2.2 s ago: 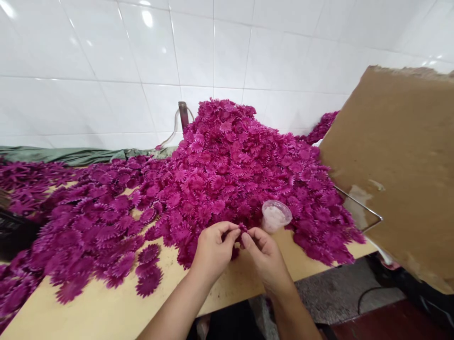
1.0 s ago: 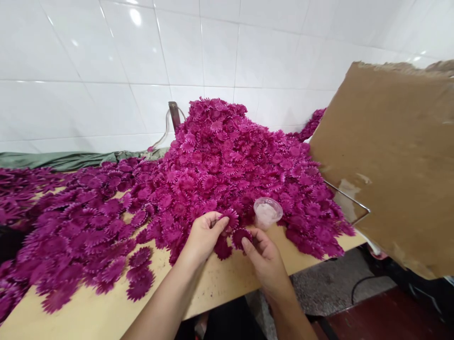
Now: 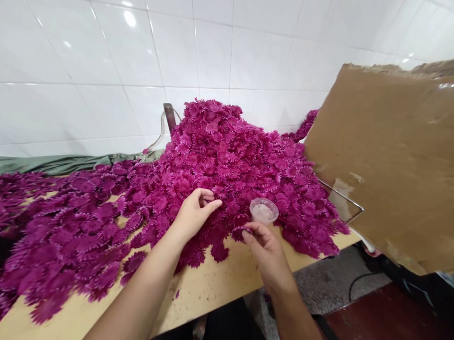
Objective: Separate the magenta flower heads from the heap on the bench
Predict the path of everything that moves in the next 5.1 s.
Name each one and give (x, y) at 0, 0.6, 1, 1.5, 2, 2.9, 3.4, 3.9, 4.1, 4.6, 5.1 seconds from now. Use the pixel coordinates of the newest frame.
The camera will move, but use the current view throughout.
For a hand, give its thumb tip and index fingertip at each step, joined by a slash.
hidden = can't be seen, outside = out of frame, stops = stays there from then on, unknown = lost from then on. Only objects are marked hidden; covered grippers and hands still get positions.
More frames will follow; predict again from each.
stack of magenta flower heads: (241, 233) (236, 235) (231, 233) (232, 229) (234, 235) (230, 242) (237, 237) (238, 237) (242, 231) (233, 235) (234, 234)
left hand: (220, 199)/(211, 199) (232, 231)/(238, 228) (209, 208)/(210, 194) (222, 222)/(226, 225) (227, 232)/(234, 219) (209, 206)/(212, 210) (242, 240)/(247, 235) (208, 207)/(210, 199) (223, 226)/(227, 213) (236, 230)/(239, 227) (241, 224)/(231, 236)
right hand: (242, 231)/(243, 228) (236, 222)/(238, 237) (228, 231)/(230, 234) (231, 230)/(231, 233) (233, 233)/(232, 238) (235, 239)/(235, 248) (242, 232)/(242, 243) (239, 239)/(237, 236) (239, 234)/(241, 229) (242, 232)/(238, 238) (232, 236)/(234, 221)

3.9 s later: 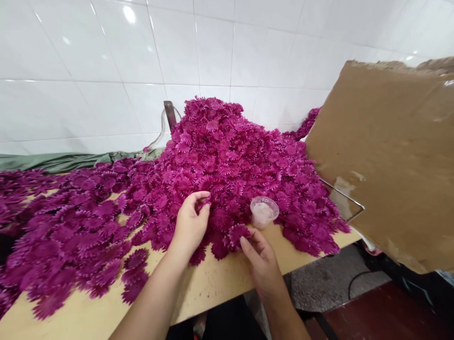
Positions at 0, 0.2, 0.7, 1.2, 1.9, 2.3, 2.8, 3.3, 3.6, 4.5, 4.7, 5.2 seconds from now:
stack of magenta flower heads: (238, 235) (243, 230) (233, 233) (235, 232) (232, 229) (230, 228) (256, 216) (295, 222) (296, 225) (230, 228) (217, 227) (197, 227)
left hand: (209, 205)/(210, 197) (223, 224)/(227, 211) (236, 229)/(239, 225) (241, 222)/(232, 235) (240, 221)/(237, 224) (236, 217)/(228, 231) (254, 205)/(255, 210) (269, 211)/(268, 209) (271, 227)/(271, 216) (236, 222)/(236, 226) (225, 223)/(219, 228) (205, 218)/(195, 234)
right hand: (239, 238)/(238, 234) (240, 233)/(242, 227) (242, 230)/(238, 236) (232, 234)/(234, 219) (263, 207)/(263, 212) (264, 214)/(268, 212) (259, 212)/(253, 208) (292, 215)/(290, 215) (292, 218)/(290, 217) (235, 214)/(231, 222) (247, 183)/(241, 191) (222, 190)/(216, 191)

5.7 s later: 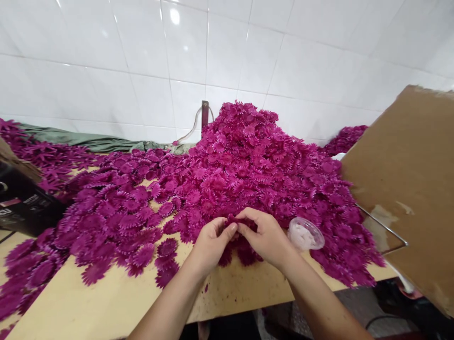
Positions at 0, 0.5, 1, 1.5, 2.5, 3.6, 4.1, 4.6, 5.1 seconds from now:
stack of magenta flower heads: (236, 227) (227, 229) (233, 224) (225, 226) (228, 227) (224, 226) hidden hidden hidden
left hand: (241, 221)/(236, 230) (236, 226)/(232, 230) (238, 230)/(236, 234) (228, 224)/(227, 224) (236, 221)/(233, 223) (228, 222)/(226, 229) (223, 213)/(222, 227) (229, 218)/(224, 220) (228, 209)/(222, 226)
right hand: (236, 226)/(232, 228) (260, 194)/(258, 191) (237, 208)/(238, 219) (238, 204)/(241, 212) (264, 185)/(267, 181) (237, 203)/(235, 199) (221, 220)/(223, 223) (260, 187)/(257, 177) (225, 218)/(222, 218)

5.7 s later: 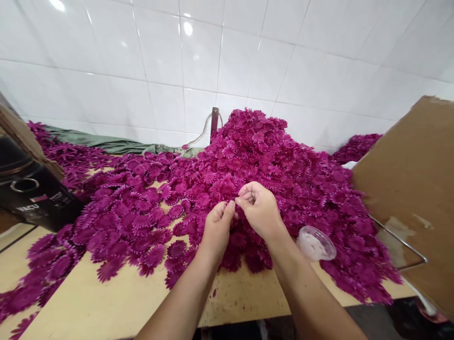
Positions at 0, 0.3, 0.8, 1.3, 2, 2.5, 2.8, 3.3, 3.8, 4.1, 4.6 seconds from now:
stack of magenta flower heads: hidden hidden hidden hidden (243, 215) (241, 219) (251, 235) (250, 226) (250, 222) (251, 225) hidden
left hand: (235, 203)/(232, 220) (231, 213)/(229, 218) (232, 213)/(220, 229) (238, 227)/(234, 219) (238, 217)/(239, 206) (237, 213)/(239, 217) (203, 187)/(204, 191) (248, 223)/(254, 217) (245, 221)/(250, 216) (248, 224)/(250, 227) (237, 213)/(229, 200)
right hand: (246, 196)/(247, 194) (256, 190)/(256, 187) (227, 220)/(226, 217) (271, 184)/(273, 197) (249, 208)/(252, 221) (239, 216)/(245, 228) (243, 233)/(242, 240) (252, 230)/(248, 225) (253, 220)/(254, 231) (254, 216)/(259, 235) (258, 212)/(259, 201)

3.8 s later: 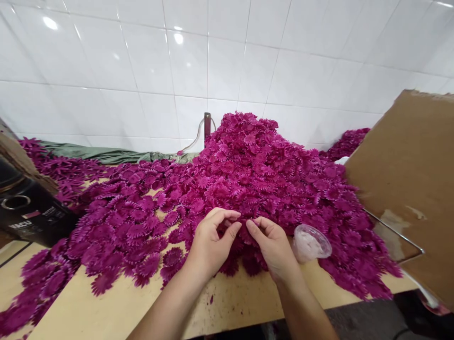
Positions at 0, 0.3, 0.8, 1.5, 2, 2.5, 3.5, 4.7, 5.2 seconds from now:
stack of magenta flower heads: hidden hidden hidden (241, 210) (267, 203) (242, 220) (262, 214) hidden hidden
left hand: (238, 224)/(242, 218) (241, 226)/(243, 229) (229, 217)/(222, 204) (229, 214)/(227, 203) (218, 218)/(225, 216) (238, 217)/(243, 213) (220, 203)/(222, 195) (145, 190)/(151, 187) (222, 227)/(224, 230)
right hand: (245, 222)/(248, 233) (246, 218)/(253, 237) (250, 214)/(252, 202) (253, 205)/(250, 209) (262, 199)/(262, 199) (239, 210)/(251, 224) (253, 219)/(253, 213) (242, 220)/(239, 214) (216, 236)/(218, 219)

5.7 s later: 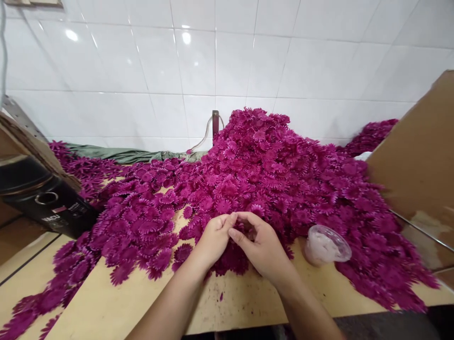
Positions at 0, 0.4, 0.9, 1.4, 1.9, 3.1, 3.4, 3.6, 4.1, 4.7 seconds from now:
stack of magenta flower heads: (238, 225) (242, 228) (232, 222) (236, 220) (229, 222) (228, 224) (232, 225) (232, 223) (229, 223) (228, 218)
left hand: (240, 213)/(242, 228) (247, 228)/(242, 235) (242, 220)/(239, 228) (241, 225)/(239, 234) (232, 223)/(230, 231) (229, 216)/(227, 232) (232, 220)/(236, 235) (234, 224)/(239, 229) (230, 219)/(229, 228) (224, 216)/(223, 225)
right hand: (234, 228)/(230, 218) (268, 196)/(260, 197) (232, 226)/(230, 217) (244, 212)/(233, 212) (275, 184)/(268, 176) (235, 214)/(237, 209) (234, 226)/(235, 225) (238, 220)/(236, 228) (243, 213)/(241, 221) (242, 217)/(238, 220)

